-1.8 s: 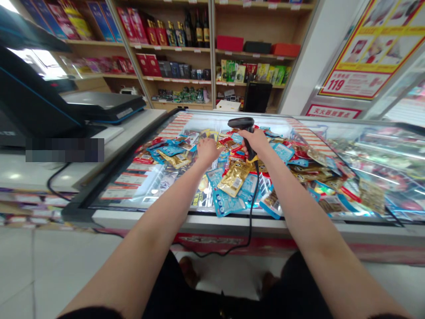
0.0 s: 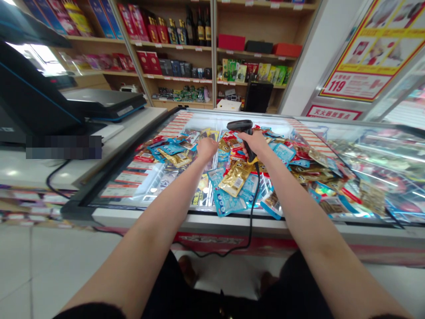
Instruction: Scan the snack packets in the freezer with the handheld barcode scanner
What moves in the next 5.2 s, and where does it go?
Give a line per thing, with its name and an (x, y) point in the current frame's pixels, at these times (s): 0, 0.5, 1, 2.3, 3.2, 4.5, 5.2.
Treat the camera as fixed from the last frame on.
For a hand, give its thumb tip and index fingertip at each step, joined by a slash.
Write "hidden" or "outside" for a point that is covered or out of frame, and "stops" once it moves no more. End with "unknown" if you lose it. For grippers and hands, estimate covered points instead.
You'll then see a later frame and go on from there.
gold snack packet: (228, 142) (211, 134) (211, 135) (209, 136) (184, 141) (175, 138) (175, 138)
small red-edged snack packet: hidden hidden hidden hidden hidden (218, 151) (212, 140)
left hand: (215, 144)/(215, 144) (198, 131)/(200, 131) (198, 131)/(200, 130) (195, 131)/(198, 130) (182, 138)/(175, 133) (212, 150)/(216, 148) unknown

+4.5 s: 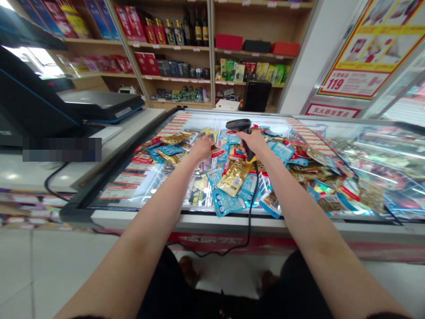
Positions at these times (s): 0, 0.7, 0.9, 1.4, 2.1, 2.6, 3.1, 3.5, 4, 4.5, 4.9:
small red-edged snack packet: (216, 152) (210, 140) (208, 137) (208, 129) (205, 128) (205, 128) (199, 133) (184, 137) stops
gold snack packet with white label: (233, 178) (233, 178) (233, 178) (233, 178) (233, 178) (233, 178) (233, 178) (233, 178) (233, 178) (238, 171) (232, 150)
blue snack packet with white print: (226, 202) (226, 202) (226, 202) (226, 202) (226, 202) (226, 202) (226, 202) (226, 202) (226, 202) (235, 199) (232, 169)

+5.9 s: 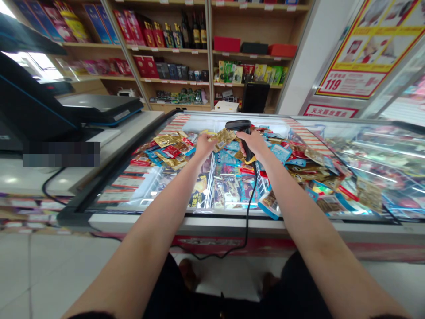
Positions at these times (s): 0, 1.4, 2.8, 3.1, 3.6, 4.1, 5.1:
black handheld barcode scanner: (242, 130) (230, 138) (232, 135) (234, 134) stops
gold snack packet with white label: (222, 138) (204, 133) (192, 133) (174, 138) (167, 138) stops
light blue snack packet: hidden hidden hidden hidden (222, 143) (220, 145) (208, 139)
left hand: (216, 142)/(214, 139) (199, 135)/(197, 135) (184, 131)/(183, 129) (165, 133)/(161, 124) (185, 138)/(179, 131) (217, 148)/(212, 145) (208, 145)/(205, 137)
right hand: (233, 133)/(240, 138) (225, 146)/(232, 149) (226, 142)/(234, 143) (225, 140)/(235, 141) stops

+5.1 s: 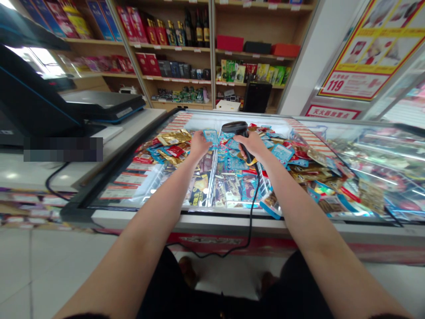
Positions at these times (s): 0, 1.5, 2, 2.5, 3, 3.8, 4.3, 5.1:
light blue snack packet: (211, 137) (210, 134) (209, 133) (190, 126) (171, 141) stops
light blue snack packet: hidden hidden hidden hidden (232, 144) (232, 144) (231, 145) (218, 146)
left hand: (210, 144)/(207, 135) (208, 140)/(208, 135) (207, 141)/(208, 135) (187, 130)/(186, 124) (177, 138)/(160, 126) (227, 146)/(229, 142) (229, 141)/(229, 142) (218, 150)/(212, 141)
right hand: (231, 139)/(239, 139) (227, 140)/(236, 143) (227, 139)/(237, 142) (229, 135)/(238, 138) (231, 134)/(239, 137) (239, 133)/(244, 136) stops

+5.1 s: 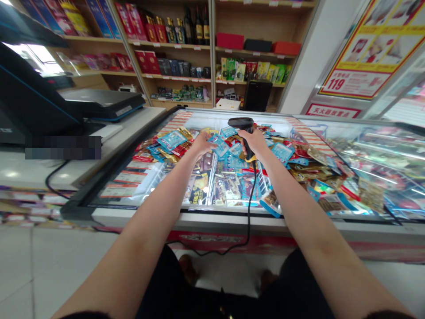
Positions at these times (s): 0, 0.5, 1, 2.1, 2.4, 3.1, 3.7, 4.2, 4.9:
black handheld barcode scanner: (244, 128) (238, 132) (236, 133) (234, 135) (235, 134) (238, 133) (244, 129) stops
light blue snack packet: (218, 144) (207, 135) (203, 131) (202, 131) (198, 129) (176, 135) (172, 144) stops
left hand: (218, 148)/(212, 139) (207, 139)/(202, 132) (203, 134)/(196, 130) (199, 134)/(196, 128) (195, 132)/(193, 124) (178, 134)/(168, 126) (222, 143)/(223, 137) (227, 145)/(224, 147) (220, 149)/(218, 143)
right hand: (236, 133)/(242, 134) (229, 137)/(238, 139) (226, 139)/(236, 142) (227, 141)/(236, 146) (228, 141)/(236, 144) (229, 138)/(238, 140) (238, 133)/(243, 136) stops

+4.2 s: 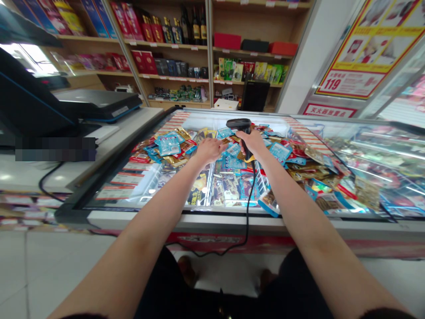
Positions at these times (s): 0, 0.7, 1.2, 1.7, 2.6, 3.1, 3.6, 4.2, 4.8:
black handheld barcode scanner: (242, 129) (242, 130) (240, 131) (235, 131) (234, 132) (235, 131) (238, 129) (247, 127) (246, 127)
small red and brown snack packet: (224, 144) (219, 145) (211, 132) (209, 133) (207, 133) (200, 129) (186, 136) (191, 141) (191, 141)
blue snack packet with white print: (230, 162) (230, 162) (230, 162) (230, 162) (230, 162) (230, 162) (230, 162) (235, 158) (223, 148)
left hand: (225, 145)/(222, 147) (218, 150)/(216, 144) (209, 139)/(207, 138) (211, 139)/(205, 138) (211, 139)/(204, 138) (201, 135)/(196, 130) (188, 139)/(185, 133) (238, 164)/(239, 152) (222, 146)/(222, 145)
right hand: (235, 135)/(240, 138) (234, 134)/(240, 136) (232, 134)/(239, 137) (226, 135)/(234, 139) (226, 137)/(234, 143) (229, 135)/(235, 139) (230, 134)/(237, 138) (240, 129)/(244, 134) (238, 129)/(244, 133)

